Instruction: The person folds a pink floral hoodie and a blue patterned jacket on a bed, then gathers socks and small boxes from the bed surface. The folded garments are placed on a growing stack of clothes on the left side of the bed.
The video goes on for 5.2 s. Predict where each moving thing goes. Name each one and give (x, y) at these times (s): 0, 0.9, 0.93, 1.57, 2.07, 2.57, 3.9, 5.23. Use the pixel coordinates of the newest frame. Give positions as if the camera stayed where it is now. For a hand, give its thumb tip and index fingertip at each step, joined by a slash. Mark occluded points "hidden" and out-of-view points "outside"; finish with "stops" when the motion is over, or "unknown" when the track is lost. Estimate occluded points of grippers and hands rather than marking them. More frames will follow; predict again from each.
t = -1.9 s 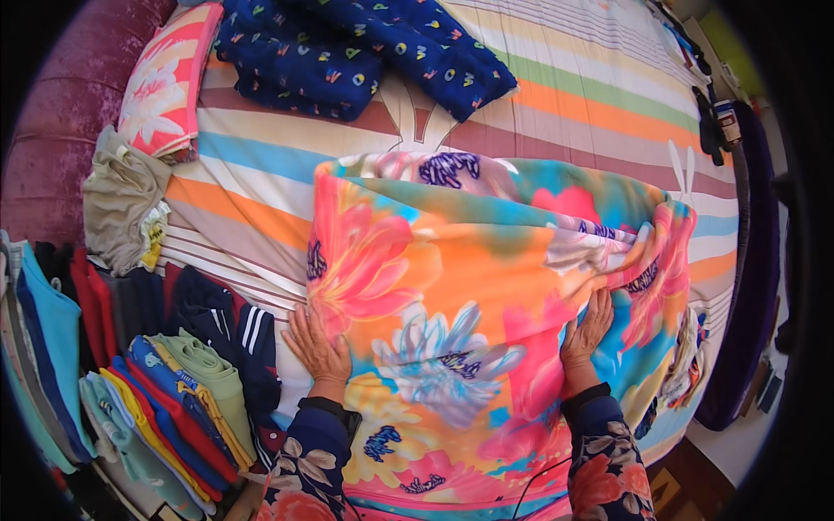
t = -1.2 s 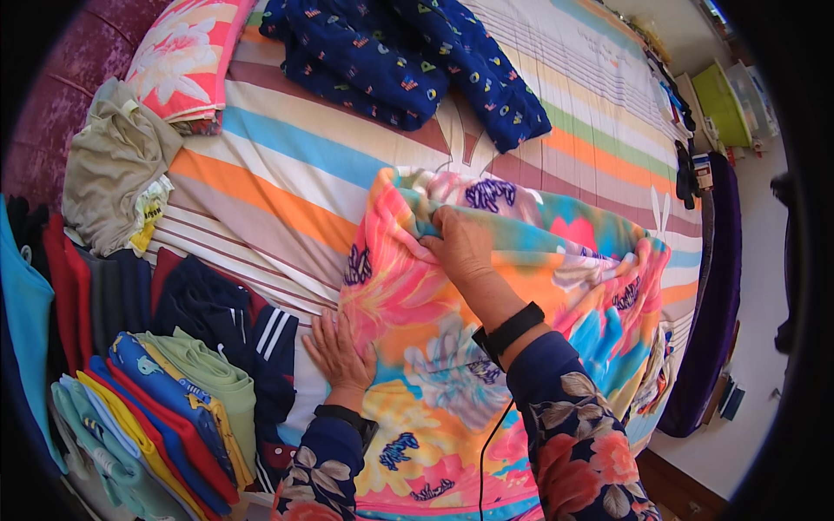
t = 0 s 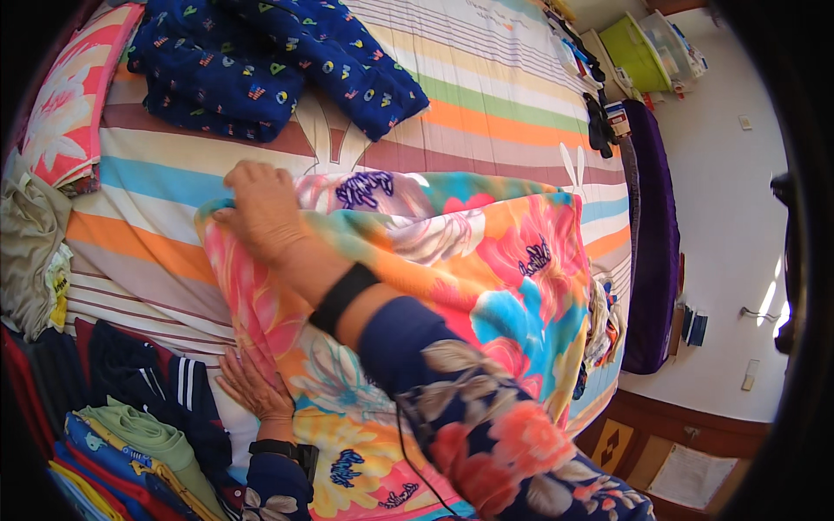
pink floral blanket: (430, 306) (425, 357) (426, 359) (445, 390) (445, 418) (431, 419) outside hidden
left hand: (275, 368)/(239, 348) (246, 356)/(205, 334) (237, 353)/(202, 332) (308, 510)/(276, 509) outside outside unknown
right hand: (216, 208)/(223, 185) (470, 391)/(497, 365) (469, 390)/(496, 364) (516, 440)/(530, 421) (528, 456)/(534, 435) (539, 494)/(545, 487) (629, 493)/(631, 493) outside

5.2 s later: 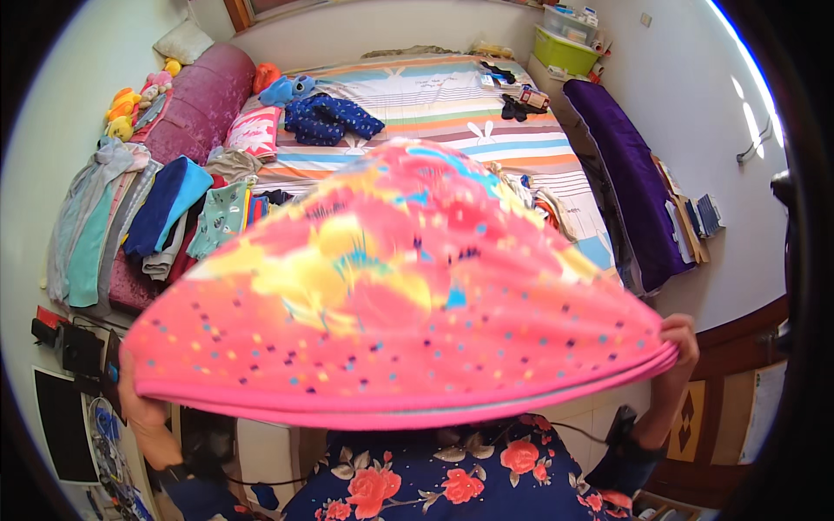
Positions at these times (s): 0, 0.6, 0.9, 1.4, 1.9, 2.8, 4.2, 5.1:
pink floral blanket: (397, 287) (402, 267) (392, 235) (392, 258) (391, 257) (391, 253) (374, 227) (368, 238)
left hand: (125, 348)/(135, 328) (218, 314)/(222, 314) (252, 217)/(255, 219) (302, 265)/(287, 264) (309, 261)/(297, 254) (307, 243)/(298, 243) (363, 302)/(374, 301) (368, 314)/(368, 314)
right hand: (667, 328)/(671, 325) (555, 339)/(559, 328) (517, 211)/(526, 205) (466, 237)/(468, 218) (409, 223)/(411, 212) (416, 198)/(422, 187) (406, 165)/(401, 161) (445, 211)/(443, 207)

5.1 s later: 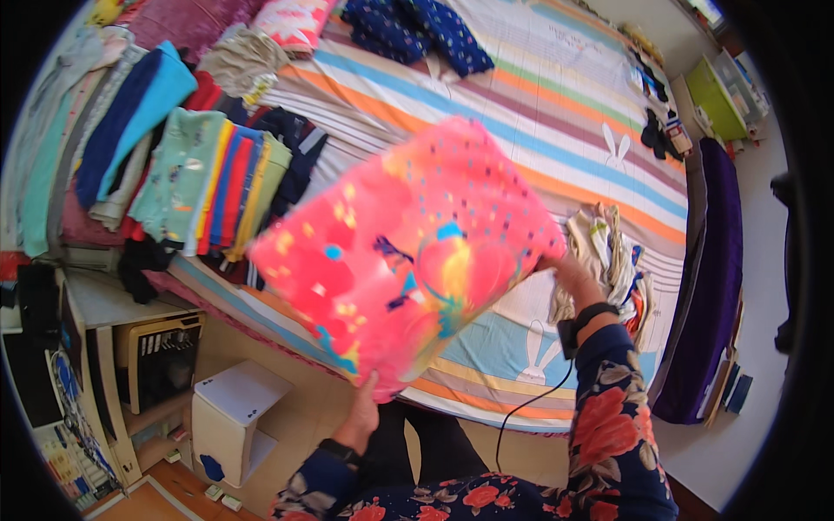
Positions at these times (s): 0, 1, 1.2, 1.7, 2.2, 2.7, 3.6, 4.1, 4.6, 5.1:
pink floral blanket: (410, 254) (422, 263) (409, 259) (291, 219) (80, 102) (122, 10) (250, 39) (243, 35) (254, 44) (252, 48)
left hand: (372, 373)/(372, 362) (339, 309)/(350, 308) (349, 302)/(357, 298) (311, 234)/(341, 220) (227, 190)/(222, 149) unknown
right hand: (538, 266)/(536, 251) (455, 336)/(456, 331) (464, 330)/(457, 323) (560, 299)/(526, 263) (587, 187)/(524, 97) unknown

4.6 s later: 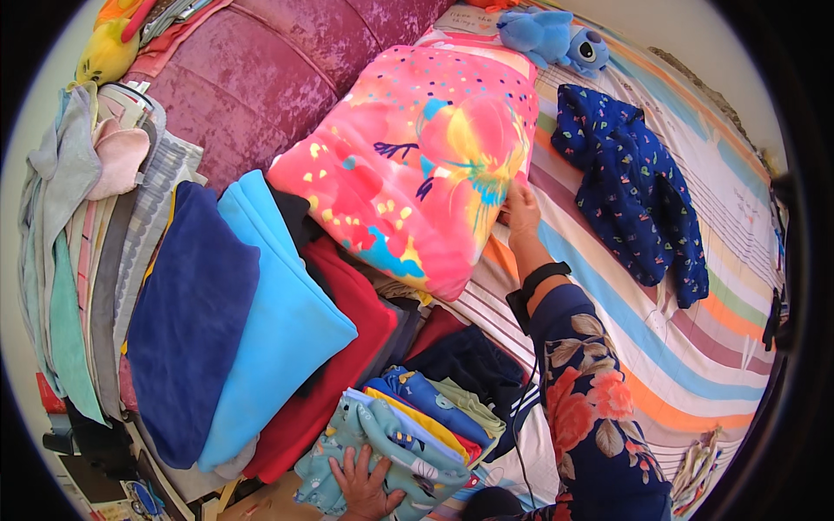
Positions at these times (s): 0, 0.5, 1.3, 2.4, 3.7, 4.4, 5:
pink floral blanket: (417, 163) (411, 167) (411, 167) (397, 153) (416, 143) (418, 158) (439, 168)
left hand: (407, 489)/(385, 457) (401, 490)/(381, 461) (398, 490)/(375, 462) (402, 481)/(386, 452) (405, 484)/(394, 455) (397, 485)/(385, 457) (372, 483)/(354, 451)
right hand: (503, 189)/(512, 189) (493, 193)/(502, 190) (474, 195)/(465, 198) (422, 104)/(426, 99) (380, 206)/(369, 174) (348, 230)/(344, 218) (619, 248)/(620, 233)

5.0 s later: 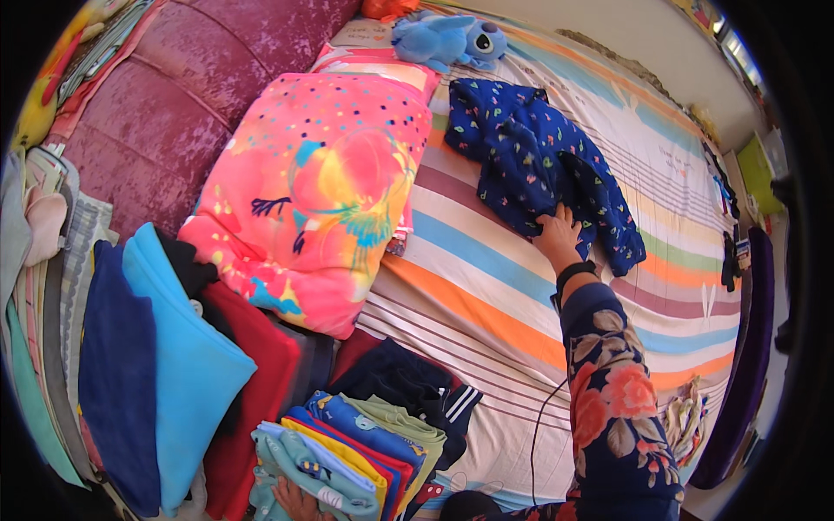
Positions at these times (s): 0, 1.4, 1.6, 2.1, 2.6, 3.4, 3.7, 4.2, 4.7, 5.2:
blue patterned jacket: (541, 167) (567, 503) outside outside hidden (552, 502) (546, 498) (579, 509) (589, 520) outside
left hand: (329, 509)/(305, 480) outside outside/(447, 506) (525, 518)/(524, 505) outside outside outside (520, 504)/(504, 499) outside/(525, 518) (582, 491)/(597, 477)
right hand: (535, 231)/(533, 216) outside unknown

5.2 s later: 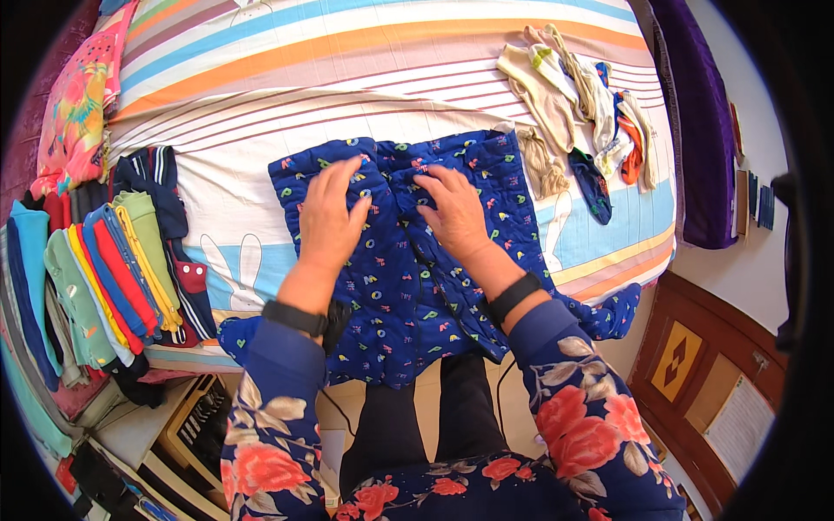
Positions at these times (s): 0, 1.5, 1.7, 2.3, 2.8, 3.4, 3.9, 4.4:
blue patterned jacket: (404, 260) (408, 253) (408, 257) (414, 257) (425, 254) stops
left hand: (366, 207)/(360, 171) (382, 196)/(368, 175) (386, 203)/(360, 184) (391, 200)/(384, 194) (416, 207)/(414, 199) (433, 221)/(427, 213) (418, 202)/(417, 203) (426, 205)/(423, 207)
right hand: (422, 212)/(417, 183) (440, 176)/(439, 169) (444, 198)/(439, 175) (434, 194)/(432, 180) (438, 208)/(425, 185) (443, 201)/(427, 179) (441, 209)/(435, 186) (445, 208)/(432, 191)

